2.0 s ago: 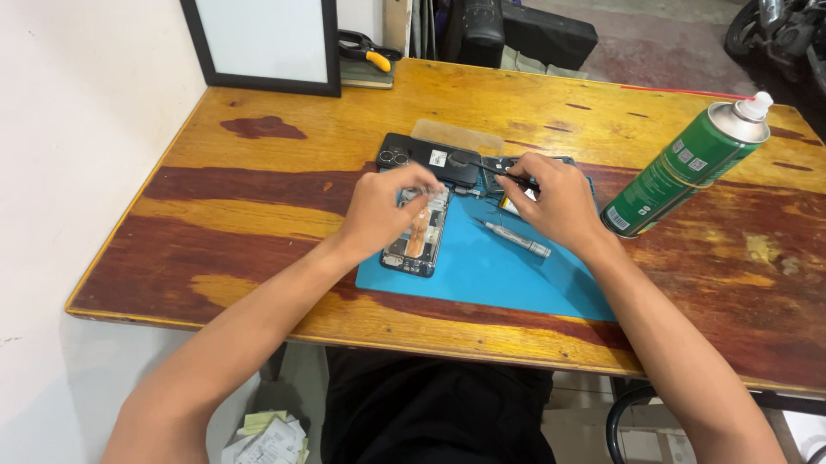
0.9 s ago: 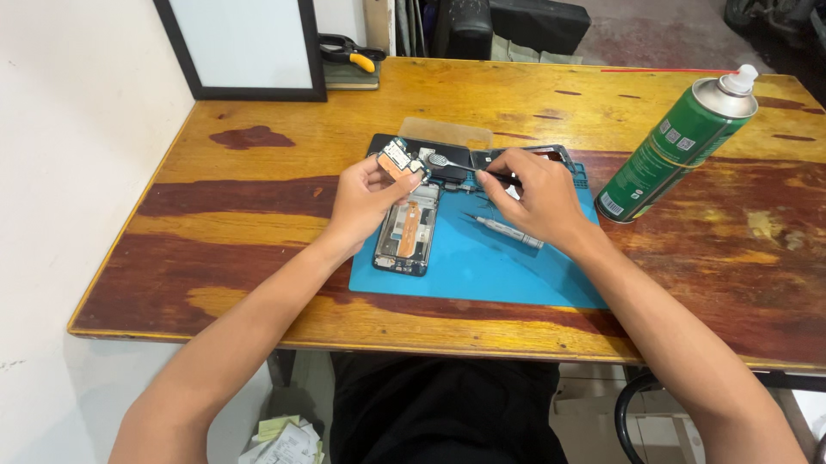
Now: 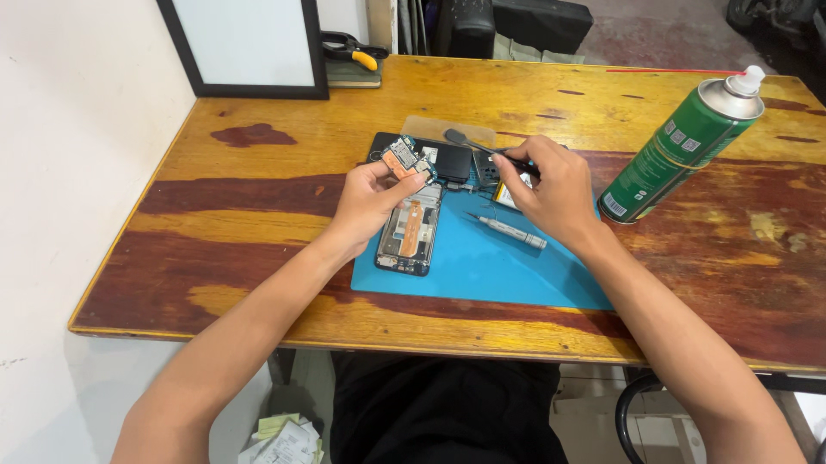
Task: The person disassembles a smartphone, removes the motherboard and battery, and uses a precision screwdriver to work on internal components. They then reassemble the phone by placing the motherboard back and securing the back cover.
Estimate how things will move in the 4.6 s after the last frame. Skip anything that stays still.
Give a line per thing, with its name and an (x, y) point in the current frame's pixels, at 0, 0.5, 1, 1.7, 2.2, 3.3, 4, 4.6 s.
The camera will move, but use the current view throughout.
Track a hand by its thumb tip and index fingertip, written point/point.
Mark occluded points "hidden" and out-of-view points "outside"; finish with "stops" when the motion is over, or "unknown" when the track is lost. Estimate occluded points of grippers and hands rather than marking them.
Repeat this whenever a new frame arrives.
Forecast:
black cleaning brush: (493, 153) (472, 178) (473, 180) (477, 167) (467, 187) (466, 198) (469, 203) (471, 208)
phone motherboard with copper strip: (407, 160) (406, 161) (400, 158) (416, 169) (417, 174) (418, 190) stops
left hand: (422, 180)/(423, 178) (423, 183)/(425, 180) (416, 175)/(417, 175) (428, 190)/(429, 183) (423, 188)/(430, 179) (440, 201)/(430, 203) (437, 198)/(412, 213) (436, 203)/(423, 205)
right hand: (496, 161)/(513, 160) (476, 186)/(492, 183) (474, 188)/(492, 184) (481, 175)/(497, 173) (470, 191)/(486, 188) (463, 206)/(484, 213) (457, 206)/(489, 226) (450, 209)/(480, 231)

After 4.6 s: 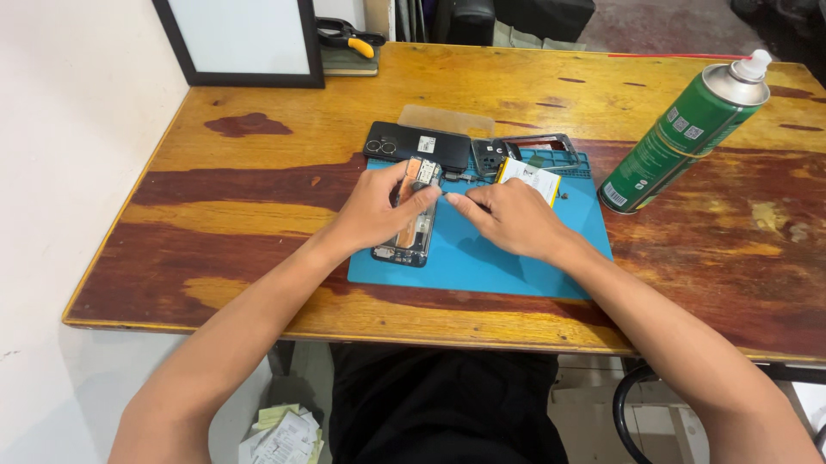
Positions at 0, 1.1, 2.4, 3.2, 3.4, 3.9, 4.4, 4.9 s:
black cleaning brush: (472, 200) (464, 197) (465, 201) (466, 198) (465, 193) (484, 160) (440, 242) (444, 246)
phone motherboard with copper strip: (419, 178) (414, 182) (412, 178) (416, 180) (414, 182) (408, 155) (384, 153) (393, 158)
left hand: (436, 195)/(423, 197) (438, 190)/(396, 208) (436, 192)/(415, 195) (440, 193)/(423, 202) (440, 195)/(406, 205) (420, 173)/(425, 164) (401, 164)/(384, 130) (401, 161)/(397, 130)
right hand: (451, 201)/(481, 223) (450, 199)/(482, 217) (445, 199)/(485, 231) (450, 201)/(482, 223) (451, 199)/(484, 211) (476, 164)/(499, 182) (429, 250)/(445, 246) (442, 256)/(467, 256)

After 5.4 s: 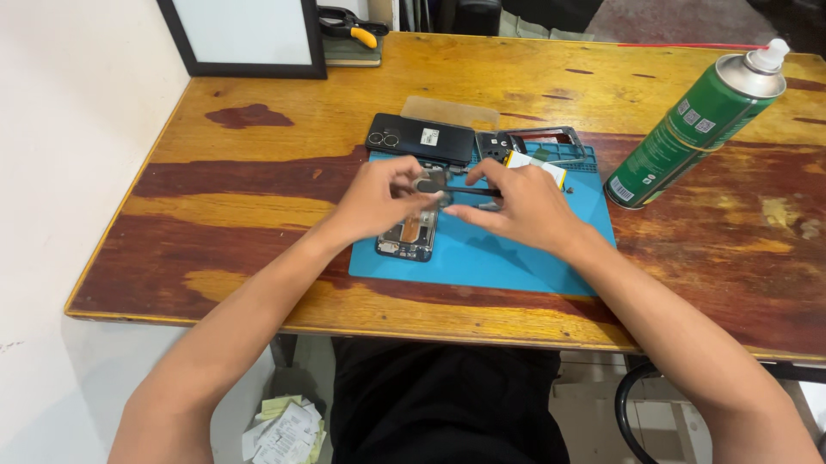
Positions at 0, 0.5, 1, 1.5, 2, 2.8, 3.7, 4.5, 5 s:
black cleaning brush: (472, 191) (474, 199) (465, 224) (459, 226) (457, 222) (427, 262) (465, 202) (480, 205) (475, 195)
phone motherboard with copper strip: (430, 189) (463, 208) (472, 248) (472, 248) (472, 248) hidden (468, 206) (471, 204) (466, 184)
phone chassis frame: (410, 222) (410, 222) (410, 211) (406, 219) (399, 203) (404, 173) (359, 170) (372, 181) (381, 180)
silver precision screwdriver: (490, 206) (490, 206) (490, 206) (490, 206) (490, 206) (490, 206) hidden (494, 187) (492, 186)
left hand: (435, 199)/(430, 192) (426, 180)/(425, 168) (434, 217)/(409, 164) (431, 221)/(402, 157) (412, 167)/(394, 131) (332, 110)/(390, 88) (293, 102)/(358, 98) (328, 116)/(383, 115) (332, 123)/(385, 116)
right hand: (454, 214)/(475, 185) (465, 210)/(474, 215) (467, 234)/(494, 235) (450, 238)/(488, 238) (446, 235)/(482, 241) (448, 246)/(458, 241) (471, 212)/(488, 196) (486, 224)/(489, 180) (471, 209)/(494, 184)

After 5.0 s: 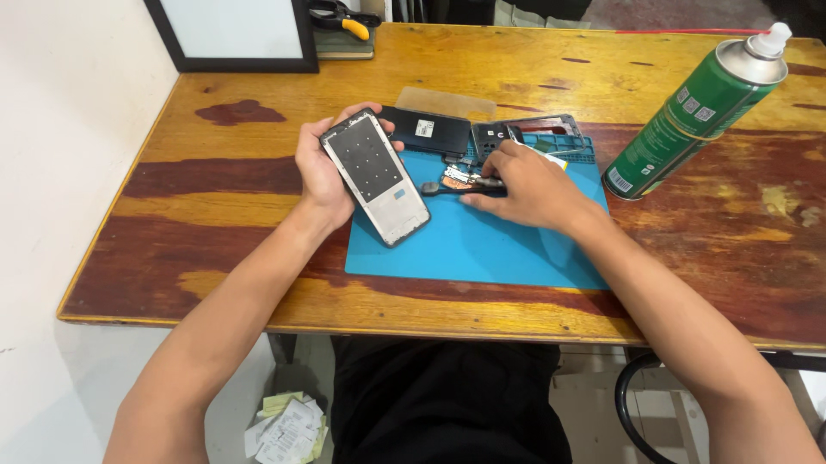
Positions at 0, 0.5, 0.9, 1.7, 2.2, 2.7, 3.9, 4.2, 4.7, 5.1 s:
black cleaning brush: (472, 189) (465, 163) stops
phone chassis frame: (374, 177) (383, 181) (385, 181) (413, 182) (421, 181) (424, 210) (423, 225) stops
silver precision screwdriver: (487, 182) (481, 169) (474, 169) (514, 149) (482, 153) (477, 186) (477, 198) (468, 202) stops
left hand: (325, 118)/(380, 110) (334, 120)/(389, 112) (338, 114)/(395, 111) (384, 134)/(383, 135) (362, 107)/(395, 129) (403, 165)/(396, 181) (387, 260)/(401, 203) stops
right hand: (469, 204)/(492, 178) (480, 198)/(488, 187) (474, 183)/(480, 172) (510, 167)/(510, 128) (478, 169)/(481, 118) (467, 195)/(460, 176) (469, 207)/(463, 194) (465, 211)/(457, 196) (459, 210)/(447, 193) (457, 207)/(448, 193)

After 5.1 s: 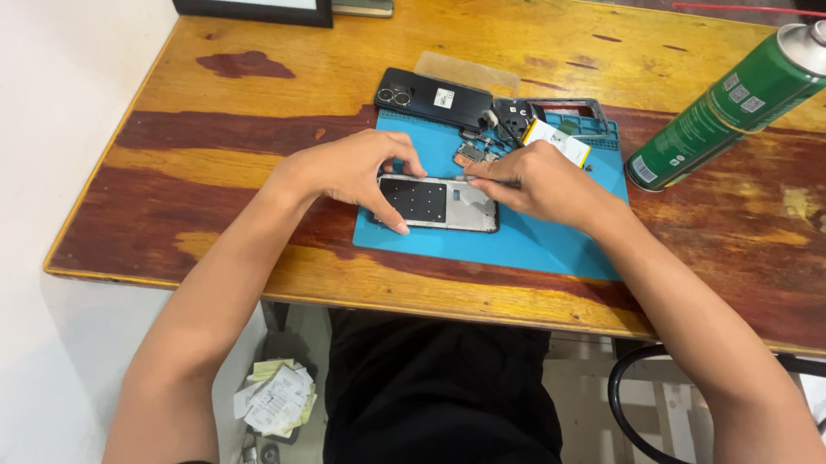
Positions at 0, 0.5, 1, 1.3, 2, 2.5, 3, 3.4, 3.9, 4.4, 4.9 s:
silver precision screwdriver: (492, 180) (496, 181) (493, 181) (484, 186) (484, 186) (473, 188) (482, 187) (457, 188) (456, 190) hidden hidden
right hand: (476, 187)/(467, 172) (482, 188)/(471, 169) (483, 190)/(473, 168) (469, 193)/(463, 177) (470, 190)/(462, 177) (457, 194)/(451, 176) (468, 190)/(459, 170) (451, 194)/(449, 178) (445, 196)/(436, 179) (435, 197)/(427, 172) (426, 196)/(413, 173)

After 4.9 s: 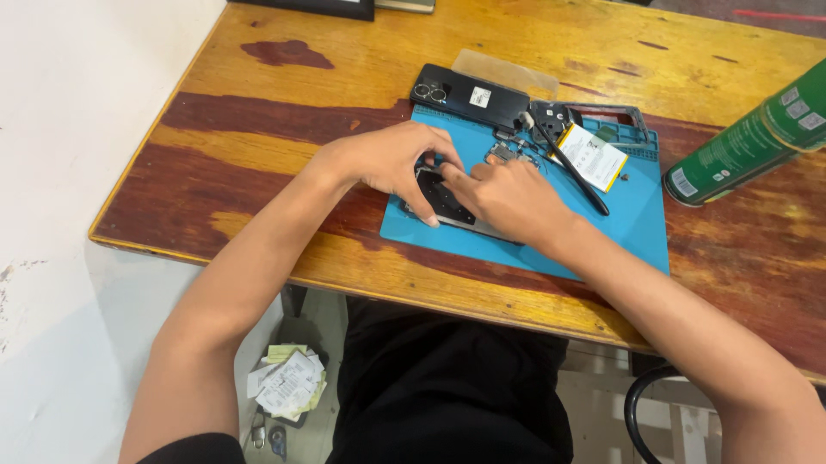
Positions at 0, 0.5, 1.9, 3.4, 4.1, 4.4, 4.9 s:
phone chassis frame: (458, 206) (459, 205) (466, 204) (473, 200) (488, 178) (444, 134) (450, 138)
silver precision screwdriver: hidden hidden (494, 184) (535, 178) (563, 139) (555, 131) (554, 147)
left hand: (428, 225)/(457, 175) (428, 225)/(453, 174) (427, 227)/(455, 174) (433, 225)/(462, 173) (457, 196)/(493, 105) (442, 90)/(484, 90) (432, 74)/(487, 99)
right hand: (458, 191)/(447, 167) (458, 192)/(455, 172) (481, 188)/(481, 177) (523, 186)/(515, 170) (547, 124)/(540, 141) (540, 116)/(530, 134) (524, 138)/(523, 116)

